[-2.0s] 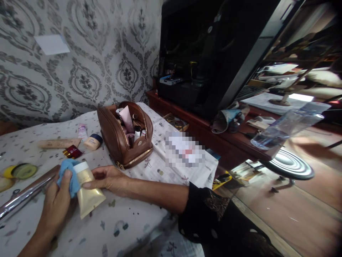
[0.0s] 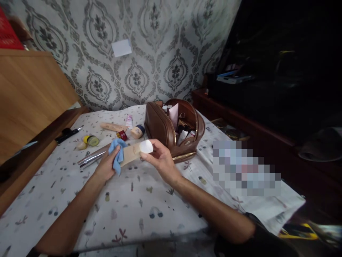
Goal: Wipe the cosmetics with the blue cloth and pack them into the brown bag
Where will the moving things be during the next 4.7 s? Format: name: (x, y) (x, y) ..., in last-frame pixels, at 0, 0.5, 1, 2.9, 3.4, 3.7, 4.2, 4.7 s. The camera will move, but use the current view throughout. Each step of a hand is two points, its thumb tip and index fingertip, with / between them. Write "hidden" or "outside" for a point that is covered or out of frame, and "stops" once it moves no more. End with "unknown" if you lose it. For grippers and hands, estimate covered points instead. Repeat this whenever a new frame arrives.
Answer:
gold cosmetic tube with white cap: (135, 152) (136, 151) (159, 157) hidden (178, 124) (176, 129) (175, 131) (178, 122)
blue cloth: (117, 153) (118, 159) (142, 171) (163, 138) stops
left hand: (123, 146)/(122, 148) (127, 150)/(124, 152) (152, 158)/(151, 166) (160, 142)/(172, 130) (157, 141)/(172, 131) (159, 141)/(171, 132) (157, 140)/(171, 131) (157, 139)/(172, 128)
right hand: (140, 154)/(144, 146) (140, 155)/(145, 145) (163, 167)/(158, 152) unknown

